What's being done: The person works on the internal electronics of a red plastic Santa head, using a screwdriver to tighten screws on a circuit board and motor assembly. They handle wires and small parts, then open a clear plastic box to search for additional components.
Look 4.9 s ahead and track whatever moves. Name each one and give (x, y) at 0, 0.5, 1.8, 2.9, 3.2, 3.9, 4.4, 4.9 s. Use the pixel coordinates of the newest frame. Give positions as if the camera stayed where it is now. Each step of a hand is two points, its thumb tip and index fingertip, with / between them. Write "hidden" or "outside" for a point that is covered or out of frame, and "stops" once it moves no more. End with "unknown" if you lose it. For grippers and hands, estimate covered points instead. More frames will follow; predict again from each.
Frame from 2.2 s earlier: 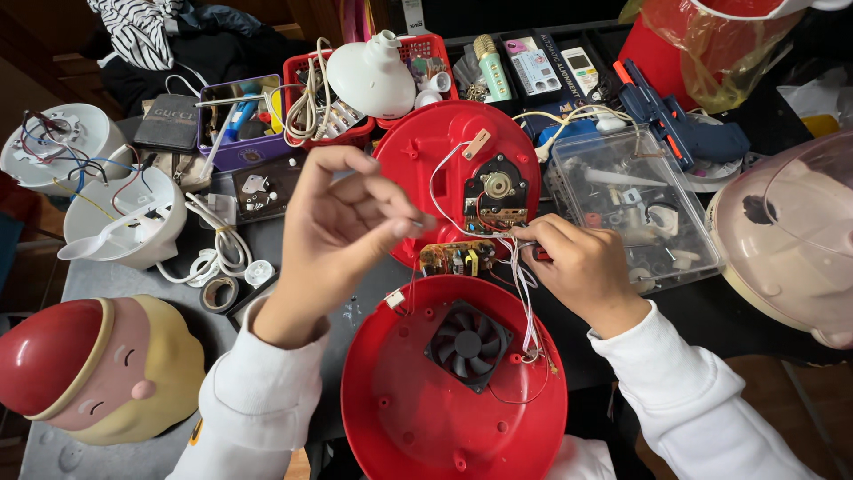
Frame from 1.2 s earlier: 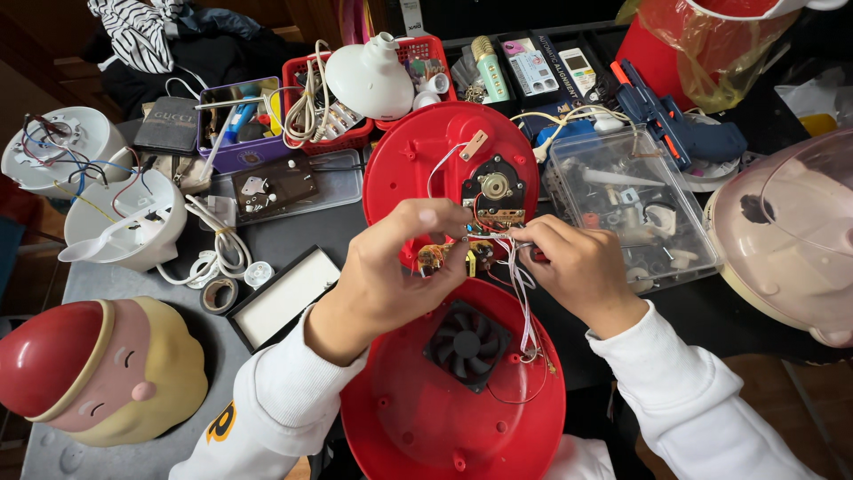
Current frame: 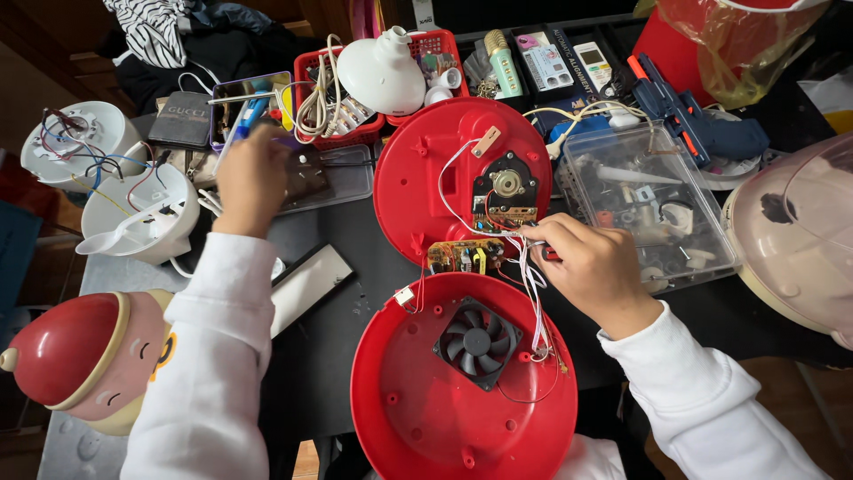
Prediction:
left hand: (282, 158)/(285, 141) (264, 185)/(271, 184) (293, 157)/(287, 133) (491, 176)/(492, 173) (486, 159)/(501, 134) (499, 142)/(508, 139) (497, 132)/(508, 139) (482, 164)/(485, 173)

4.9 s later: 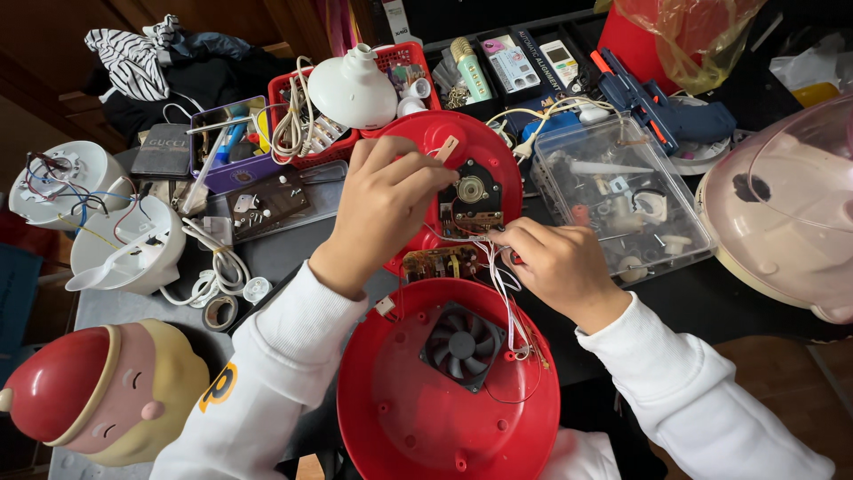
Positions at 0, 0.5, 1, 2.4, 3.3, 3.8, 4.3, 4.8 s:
red-handled screwdriver: (514, 257) (516, 258) (515, 258) (509, 253) (484, 159) (466, 146) (454, 146) (449, 133)
round red plastic lid with motor assembly: (443, 193) (443, 193) (443, 193) (434, 208) (432, 221) stops
left hand: (444, 171)/(448, 180) (431, 183)/(446, 191) (434, 194)/(451, 194) (438, 192)/(441, 186) (437, 195)/(440, 189) stops
right hand: (506, 241)/(503, 243) (506, 241)/(502, 243) (507, 240)/(500, 242) (503, 238)/(496, 241) (480, 162)/(484, 155) (476, 143)/(462, 134) (488, 149)/(446, 146) (447, 134)/(435, 127)

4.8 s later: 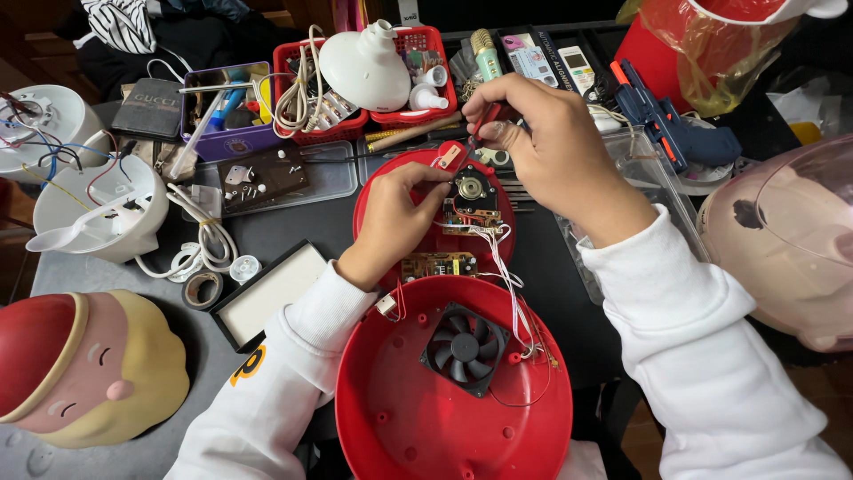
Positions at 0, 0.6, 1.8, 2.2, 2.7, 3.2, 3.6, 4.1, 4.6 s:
red-handled screwdriver: (484, 123) (485, 116) (460, 121) (465, 118) (453, 120) (455, 120) (460, 116) (465, 121) (451, 125)
right hand: (480, 123)/(470, 114) (478, 111)/(473, 100) (446, 125)/(447, 102) (452, 116)/(458, 96) (457, 114)/(445, 85) (448, 123)/(450, 89) (451, 120)/(460, 88) (446, 131)/(475, 97) (447, 125)/(451, 104)

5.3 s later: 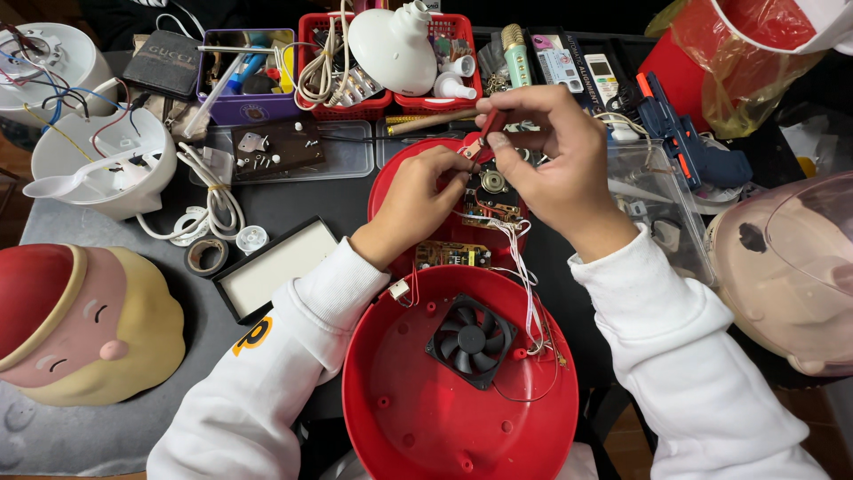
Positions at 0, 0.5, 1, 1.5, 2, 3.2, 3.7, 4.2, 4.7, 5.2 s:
red-handled screwdriver: (489, 128) (501, 110) (520, 107) (514, 107) (510, 109) (596, 117) (741, 160) (742, 155) (736, 154) (728, 157)
left hand: (465, 176)/(477, 172) (468, 179)/(476, 170) (469, 179)/(474, 173) (466, 177)/(473, 174) (466, 177)/(473, 174) (467, 182)/(475, 178) (367, 93)/(355, 121) (289, 125)/(294, 119) (238, 154)/(250, 145) (248, 160)/(267, 153)
right hand: (490, 133)/(493, 103) (500, 123)/(516, 83) (519, 112)/(544, 80) (510, 116)/(536, 83) (509, 123)/(534, 89) (592, 113)/(644, 94) (758, 156)/(816, 147) (765, 142)/(814, 138) (760, 149)/(822, 140) (748, 149)/(813, 144)

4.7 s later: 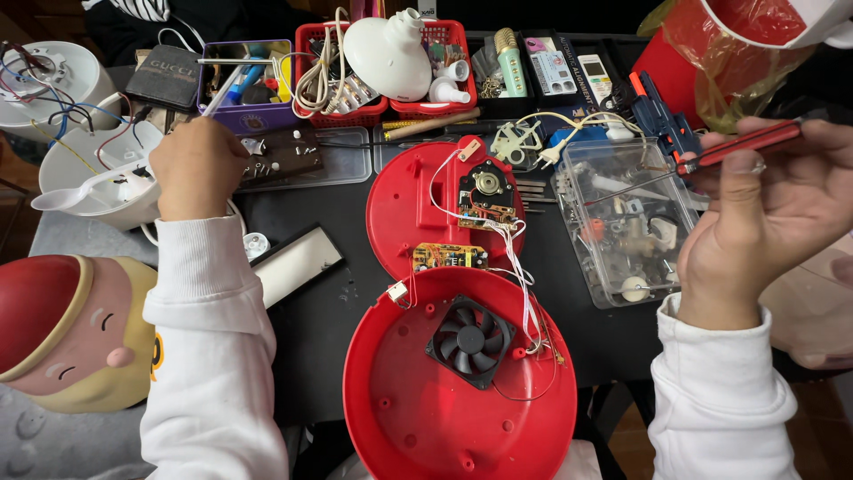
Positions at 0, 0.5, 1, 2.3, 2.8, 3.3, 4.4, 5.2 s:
red-handled screwdriver: (720, 152) (713, 156) (708, 158) (717, 250) (691, 254) (663, 258) (664, 254) (652, 251)
left hand: (237, 164)/(249, 154) (247, 169)/(265, 162) (303, 166)/(319, 167) (427, 201)/(436, 187) (430, 203)/(437, 194) (433, 208)/(440, 195) (430, 207)/(441, 201) (417, 193)/(426, 183)
right hand: (742, 147)/(803, 136) (730, 147)/(794, 140) (727, 151)/(790, 143) (686, 271)/(684, 262) (677, 271)/(666, 282) (638, 287)/(640, 277) (633, 289)/(643, 260) (647, 265)/(627, 259)

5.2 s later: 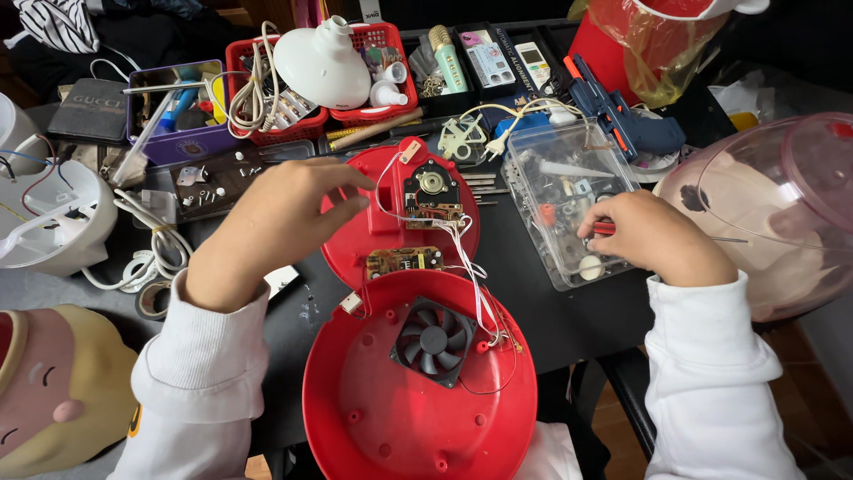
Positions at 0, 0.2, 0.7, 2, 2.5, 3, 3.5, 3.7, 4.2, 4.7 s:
red-handled screwdriver: (604, 228) (602, 218) (599, 215) (550, 297) (541, 288) (556, 314) (545, 321) (542, 322) (546, 310) (552, 300)
small silver screw: hidden hidden (267, 122) (480, 302) (470, 288) (471, 285) (467, 286) (462, 299) hidden hidden
small silver screw: (585, 241) hidden hidden (490, 303) (482, 290) (483, 286) (476, 299) (474, 304) hidden hidden
left hand: (359, 202)/(369, 191) (321, 163)/(332, 161) (283, 120)/(292, 120) (486, 303)/(482, 294) (472, 279)/(469, 283) (481, 299)/(483, 283) (475, 301)/(474, 290) (469, 320)/(471, 308) (386, 244)/(394, 237) (291, 185)/(286, 183)
right hand: (601, 243)/(582, 239) (600, 236)/(585, 228) (602, 231)/(595, 208) (499, 298)/(538, 271) (492, 289)/(513, 279) (498, 279)/(517, 293) (489, 288)/(500, 300) (479, 297)/(491, 302) (482, 288)/(485, 282) (496, 271)/(494, 269)

